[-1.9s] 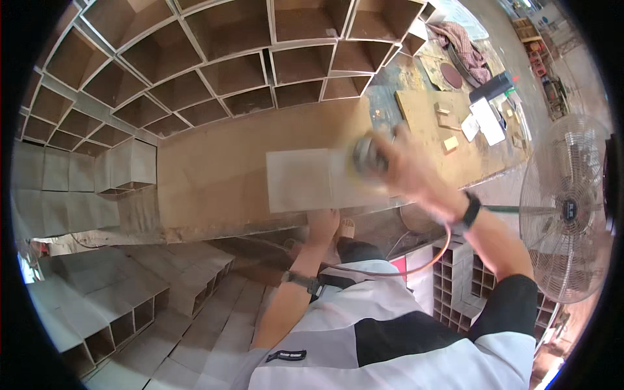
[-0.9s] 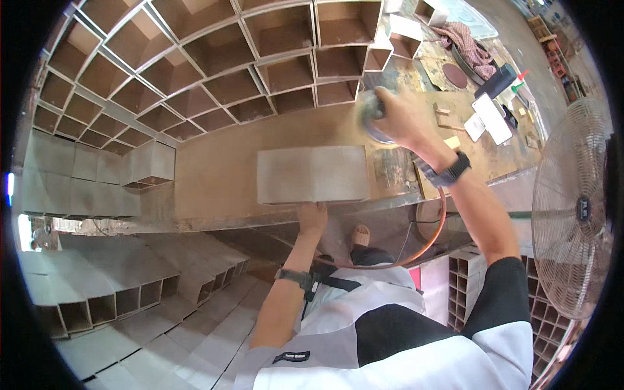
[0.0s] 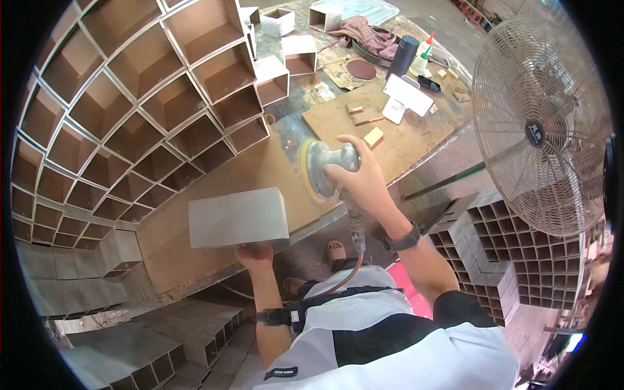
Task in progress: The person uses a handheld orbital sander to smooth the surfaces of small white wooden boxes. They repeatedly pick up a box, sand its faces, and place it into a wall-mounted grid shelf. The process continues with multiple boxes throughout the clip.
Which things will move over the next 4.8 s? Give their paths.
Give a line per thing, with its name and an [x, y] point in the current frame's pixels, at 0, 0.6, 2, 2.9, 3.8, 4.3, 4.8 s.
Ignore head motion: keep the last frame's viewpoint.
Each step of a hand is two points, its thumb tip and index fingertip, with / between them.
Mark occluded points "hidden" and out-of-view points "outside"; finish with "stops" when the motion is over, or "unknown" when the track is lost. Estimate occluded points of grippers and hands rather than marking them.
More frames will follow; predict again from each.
pneumatic orbital sander: [327, 168] [233, 193] [209, 230] [256, 226] [353, 173] [365, 175] [371, 166]
small white wooden box: [260, 216] [276, 215] [270, 207] [260, 203] [258, 214] stops
small white wooden box: [212, 222] [224, 216] [217, 217] [220, 223] [204, 223] [204, 222] [201, 226]
left hand: [233, 234]/[242, 219] [261, 228]/[251, 221] [257, 231]/[254, 225] [258, 231]/[249, 221] [233, 242]/[219, 230] [195, 248]/[196, 243] [250, 246]/[247, 243]
right hand: [328, 171]/[341, 142] [237, 198]/[224, 165] [208, 240]/[203, 225] [262, 237]/[253, 218] [360, 168]/[370, 155] [381, 175]/[366, 175] [388, 165]/[374, 163]

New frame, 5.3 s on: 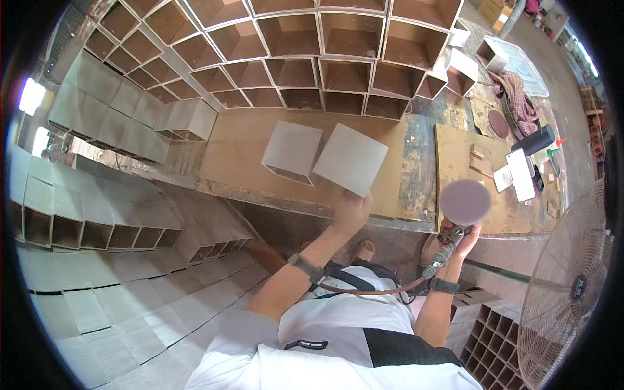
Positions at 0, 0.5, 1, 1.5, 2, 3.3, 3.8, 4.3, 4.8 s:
pneumatic orbital sander: [463, 207] [464, 207] [466, 171] [329, 147] [312, 145] [358, 168] [342, 194] [441, 180] [441, 178]
small white wooden box: [350, 160] [345, 160] [351, 159] [371, 187] [375, 193] [363, 193] [363, 171] [353, 179] [291, 157]
small white wooden box: [292, 152] [292, 152] [301, 148] [314, 173] [319, 177] [313, 177] [310, 174] [302, 170] [342, 174]
left hand: [367, 192]/[366, 186] [339, 202]/[320, 190] [331, 175]/[331, 172] [348, 196]/[344, 186] [357, 209]/[354, 185] [342, 203]/[341, 189] [344, 197]/[339, 176] [329, 197]/[326, 187] [307, 176]/[318, 169]
right hand: [476, 217]/[466, 210] [478, 216]/[469, 207] [491, 170]/[480, 156] [336, 152]/[331, 113] [313, 155]/[309, 128] [358, 176]/[361, 148] [346, 196]/[343, 166] [442, 182]/[461, 165] [443, 183]/[459, 157]

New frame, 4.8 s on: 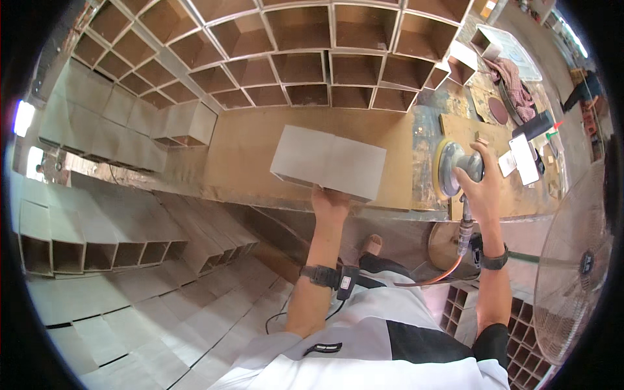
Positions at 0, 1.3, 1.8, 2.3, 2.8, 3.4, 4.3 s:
pneumatic orbital sander: [456, 168] [274, 166] [273, 164] [359, 141] [356, 153] [365, 160] [452, 175]
small white wooden box: [301, 156] [330, 157] [332, 154] [324, 160] [316, 160] [313, 158] [280, 154]
small white wooden box: [354, 170] [373, 166] [371, 165] [367, 180] [358, 179] [357, 177] [343, 159]
left hand: [318, 174]/[328, 166] [341, 188]/[333, 167] [347, 181]/[341, 166] [345, 188]/[340, 171] [339, 184]/[335, 166] [338, 184]/[335, 170] [294, 182]/[296, 171]
right hand: [459, 172]/[472, 146] [281, 166]/[270, 139] [275, 164]/[272, 142] [356, 144]/[360, 112] [352, 165]/[357, 136] [364, 169]/[370, 139] [470, 181]/[454, 178]

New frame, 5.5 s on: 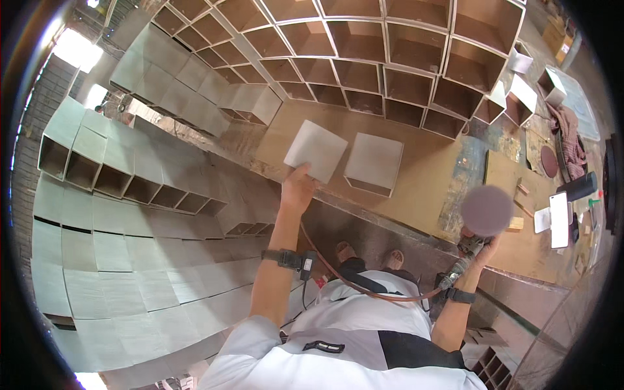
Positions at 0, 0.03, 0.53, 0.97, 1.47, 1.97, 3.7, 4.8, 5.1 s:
pneumatic orbital sander: [485, 215] [484, 216] [483, 215] [478, 205] [477, 207] [456, 214] [511, 220] [341, 184] [341, 176]
small white wooden box: [315, 151] [314, 151] [340, 153] [340, 148] [210, 98] [230, 91] hidden [220, 84] [220, 84]
small white wooden box: [373, 164] [373, 164] [373, 164] [369, 161] [215, 94] [233, 81] hidden [242, 90] [242, 90]
pair of white wooden boxes: hidden hidden hidden hidden hidden hidden [374, 54] [408, 196] [404, 194]
left hand: [307, 166]/[307, 153] [307, 166]/[306, 153] [353, 190]/[353, 187] [356, 177]/[354, 173] [223, 113]/[222, 102] [240, 103]/[239, 97] [368, 89]/[356, 68] [402, 218]/[403, 198] [396, 221]/[398, 200]
right hand: [498, 226]/[484, 219] [498, 226]/[484, 219] [495, 226]/[482, 215] [494, 214]/[480, 206] [490, 220]/[477, 210] [471, 232]/[463, 217] [529, 232]/[519, 218] [357, 179]/[351, 155] [352, 169]/[351, 153]

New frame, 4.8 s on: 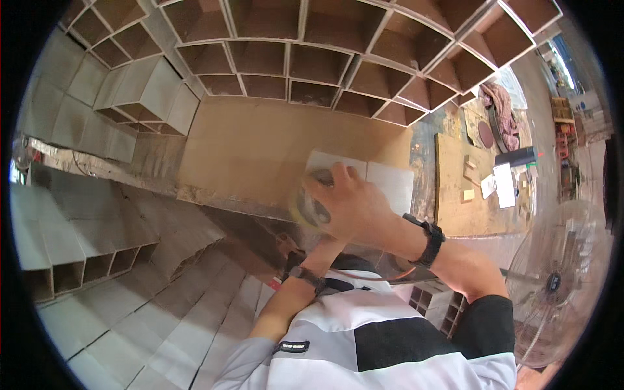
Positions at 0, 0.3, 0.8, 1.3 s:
pneumatic orbital sander: [315, 199] [315, 192] [385, 186] [403, 165]
pair of white wooden boxes: [363, 185] [357, 184] [352, 185] [332, 181]
left hand: [360, 209]/[358, 189] [355, 213]/[353, 191] [355, 207]/[352, 185] [339, 212]/[336, 195]
right hand: [331, 190]/[320, 162] [327, 181]/[322, 160] [387, 189]/[391, 158] [392, 189]/[398, 166]

